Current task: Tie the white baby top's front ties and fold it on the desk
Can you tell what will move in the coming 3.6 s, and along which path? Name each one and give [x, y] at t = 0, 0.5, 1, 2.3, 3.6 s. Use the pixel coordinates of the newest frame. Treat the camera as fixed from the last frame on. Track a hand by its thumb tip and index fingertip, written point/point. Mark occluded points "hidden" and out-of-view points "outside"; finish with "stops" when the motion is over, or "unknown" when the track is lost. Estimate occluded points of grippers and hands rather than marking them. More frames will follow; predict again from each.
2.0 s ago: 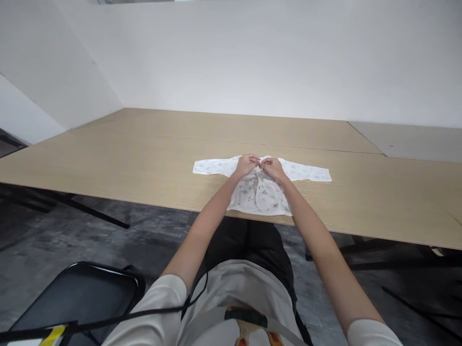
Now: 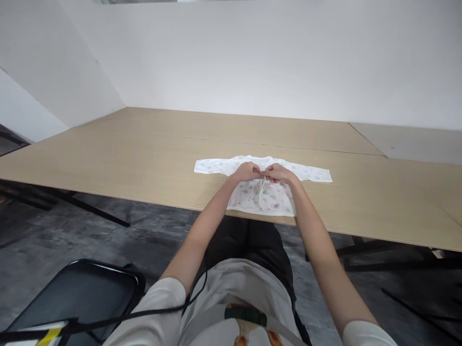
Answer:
left hand: [264, 177]/[261, 176] [262, 176]/[262, 176] [259, 175]/[260, 173] [260, 173]/[262, 167] [259, 189]/[262, 188]
right hand: [260, 174]/[268, 178] [262, 175]/[266, 177] [266, 176]/[263, 175] [263, 175]/[263, 176] [265, 189]/[270, 189]

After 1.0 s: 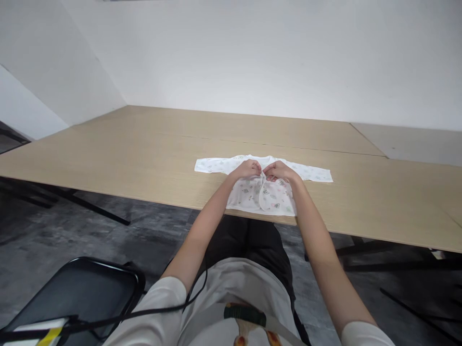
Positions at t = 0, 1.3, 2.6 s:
left hand: [259, 174]/[261, 172] [260, 172]/[263, 166] [260, 188]/[262, 188]
right hand: [266, 176]/[263, 175] [264, 175]/[264, 175] [265, 188]/[271, 189]

